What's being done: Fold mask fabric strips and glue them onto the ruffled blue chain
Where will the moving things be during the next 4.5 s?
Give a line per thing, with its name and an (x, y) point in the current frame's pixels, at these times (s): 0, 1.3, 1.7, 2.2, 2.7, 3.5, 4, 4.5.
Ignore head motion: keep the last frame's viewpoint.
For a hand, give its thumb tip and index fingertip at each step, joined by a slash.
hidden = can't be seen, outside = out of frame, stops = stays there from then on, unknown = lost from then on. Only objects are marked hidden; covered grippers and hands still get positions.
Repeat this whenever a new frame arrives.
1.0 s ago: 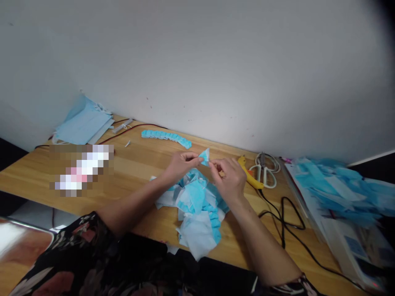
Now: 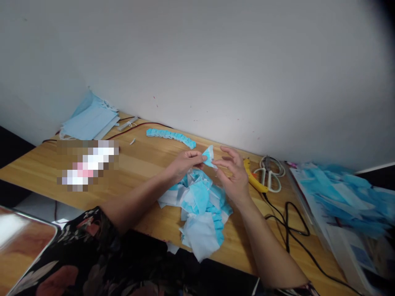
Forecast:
small blue mask fabric piece: (209, 156) (210, 158) (210, 158) (212, 166) (213, 169) (211, 170) stops
left hand: (209, 158)/(202, 164) (213, 160)/(204, 165) (213, 161)/(204, 166) (210, 165)/(206, 169) (210, 169)/(209, 173) (211, 166)/(206, 172) (210, 161)/(208, 166) (211, 163)/(210, 165)
right hand: (216, 167)/(211, 163) (213, 166)/(217, 148) (213, 165)/(215, 149) (222, 163)/(220, 149) (219, 165)/(215, 156) (218, 166)/(214, 165) (218, 166)/(209, 163) (223, 167)/(210, 162)

